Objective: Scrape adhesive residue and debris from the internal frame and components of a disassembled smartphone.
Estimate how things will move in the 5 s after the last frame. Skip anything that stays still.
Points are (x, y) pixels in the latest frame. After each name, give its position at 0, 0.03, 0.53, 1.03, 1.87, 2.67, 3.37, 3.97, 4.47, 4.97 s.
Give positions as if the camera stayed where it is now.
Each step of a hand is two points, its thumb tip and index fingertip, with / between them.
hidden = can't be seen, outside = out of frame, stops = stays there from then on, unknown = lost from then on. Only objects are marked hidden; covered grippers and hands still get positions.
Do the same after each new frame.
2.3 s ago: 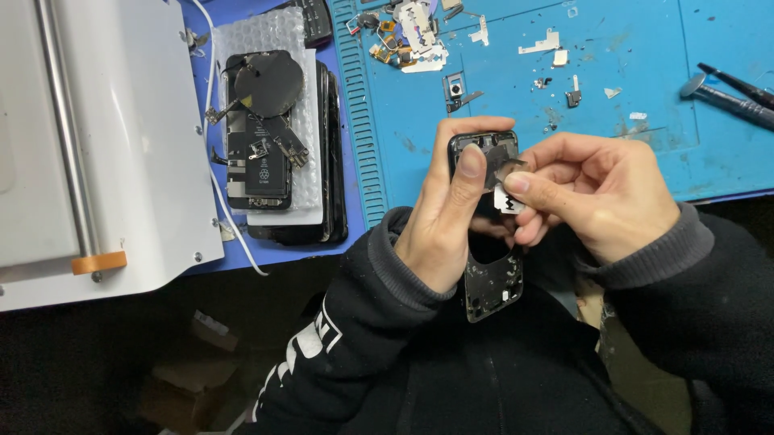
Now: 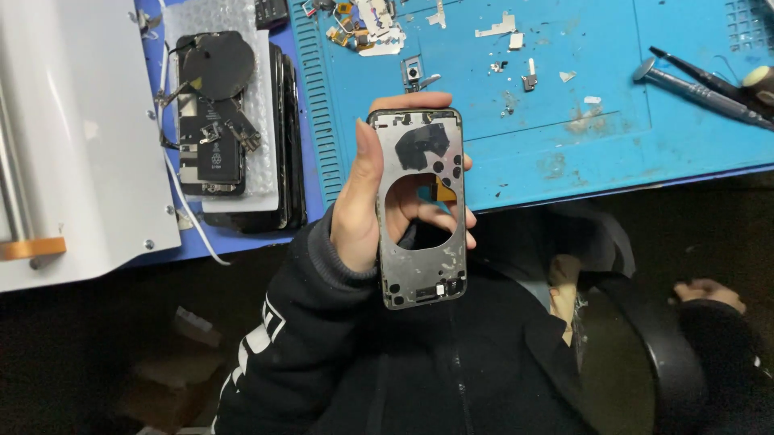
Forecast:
metal smartphone frame: (420, 208) (418, 208) (289, 222) (346, 205) (386, 188) (373, 172) (389, 173) (392, 177) stops
left hand: (349, 125)/(440, 100) (349, 125)/(440, 100) (286, 160)/(331, 153) (329, 143)/(371, 159) (295, 109)/(394, 84) (309, 135)/(376, 99) (340, 127)/(384, 100) (348, 128)/(386, 100) stops

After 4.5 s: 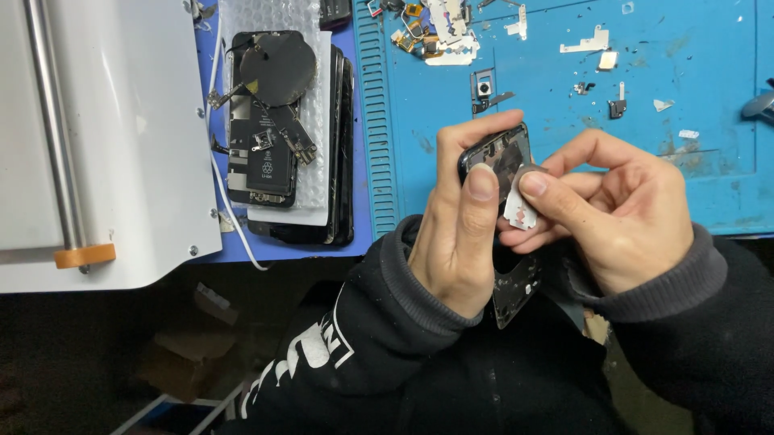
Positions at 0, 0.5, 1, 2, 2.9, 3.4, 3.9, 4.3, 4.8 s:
metal smartphone frame: (507, 225) (507, 225) (514, 231) (506, 225) (508, 224) (506, 223) (489, 215) (493, 213) (495, 212)
double-edge razor blade: (524, 199) (523, 202) (525, 191) (516, 192) (522, 196) (522, 194) (572, 160) (552, 170) (542, 174)
left hand: (478, 167)/(504, 131) (477, 165)/(506, 130) (483, 165)/(517, 114) (472, 156)/(509, 117) (469, 159)/(512, 128) (464, 161)/(507, 125) (409, 118)/(503, 99) (408, 113)/(507, 106) (427, 130)/(504, 112)
right hand: (539, 181)/(538, 180) (532, 187)/(524, 181) (541, 175)/(534, 176) (526, 178)/(527, 180) (532, 178)/(535, 183) (530, 178)/(532, 183) (592, 146)/(581, 158) (568, 153)/(567, 148) (561, 160)/(563, 147)

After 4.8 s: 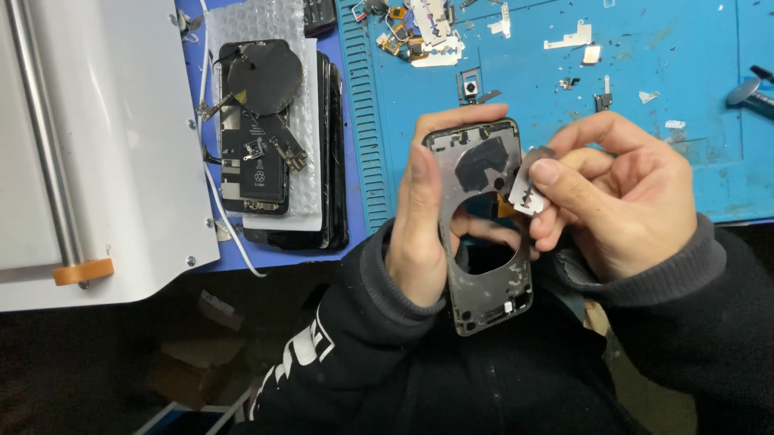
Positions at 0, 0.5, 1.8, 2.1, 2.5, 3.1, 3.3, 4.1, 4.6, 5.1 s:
metal smartphone frame: (483, 226) (493, 230) (499, 232) (498, 235) (493, 237) (490, 240) (488, 240) (477, 235) (470, 239) (467, 245)
double-edge razor blade: (532, 181) (520, 189) (520, 196) (520, 195) (522, 189) (519, 193) (516, 192) (520, 193) (518, 204) (493, 216)
left hand: (407, 148)/(488, 122) (447, 188)/(491, 136) (469, 216)/(486, 143) (470, 213)/(496, 143) (445, 194)/(492, 142) (440, 184)/(495, 142) (433, 177)/(493, 139) (395, 172)/(468, 117) (386, 192)/(452, 132) (400, 235)/(442, 143)
right hand: (550, 166)/(551, 152) (541, 171)/(551, 175) (535, 176)/(549, 183) (537, 172)/(553, 177) (544, 165)/(547, 169) (546, 175)/(538, 181) (544, 178)/(530, 184) (545, 197)/(540, 194) (528, 194)/(533, 185) (507, 204)/(509, 204)

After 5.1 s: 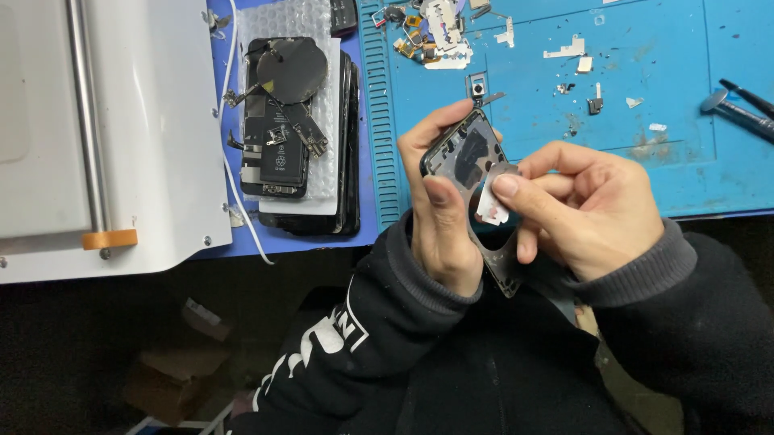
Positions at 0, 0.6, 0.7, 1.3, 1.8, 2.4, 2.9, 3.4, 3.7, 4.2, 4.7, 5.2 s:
left hand: (432, 182)/(459, 121) (435, 206)/(453, 126) (436, 197)/(454, 124) (448, 193)/(464, 128) (448, 193)/(467, 127) (455, 195)/(470, 128) (461, 199)/(472, 130) (449, 187)/(465, 127) (453, 194)/(466, 127) (446, 194)/(462, 129) (455, 197)/(463, 129) (467, 193)/(476, 128)
right hand: (510, 183)/(511, 186) (504, 185)/(510, 189) (505, 188)/(509, 191) (507, 191)/(505, 193) (510, 188)/(509, 190) (510, 186)/(512, 192) (513, 187)/(512, 192) (512, 183)/(507, 184) (517, 190)/(505, 185) (527, 185)/(513, 193) (510, 185)/(499, 200) (521, 182)/(512, 198)

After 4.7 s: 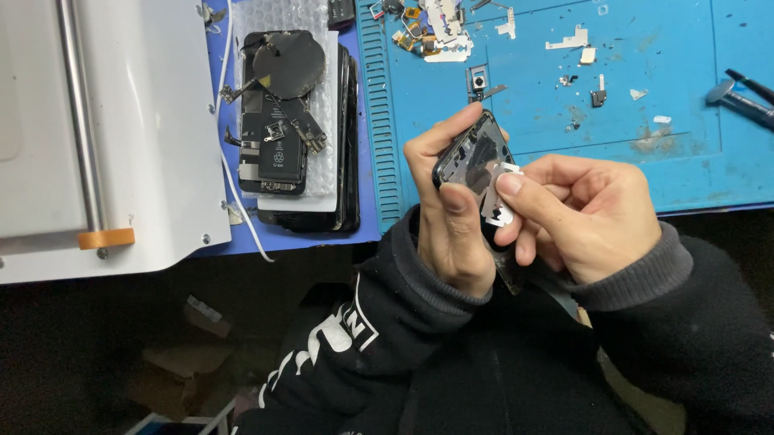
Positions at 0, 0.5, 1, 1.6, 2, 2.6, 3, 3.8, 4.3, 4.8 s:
right hand: (509, 180)/(498, 196) (520, 177)/(511, 193) (519, 176)/(512, 190) (514, 191)/(507, 199) (508, 191)/(500, 203) (517, 184)/(505, 198) (511, 190)/(500, 206) (506, 193)/(504, 215) (507, 192)/(497, 209) (514, 191)/(501, 205)

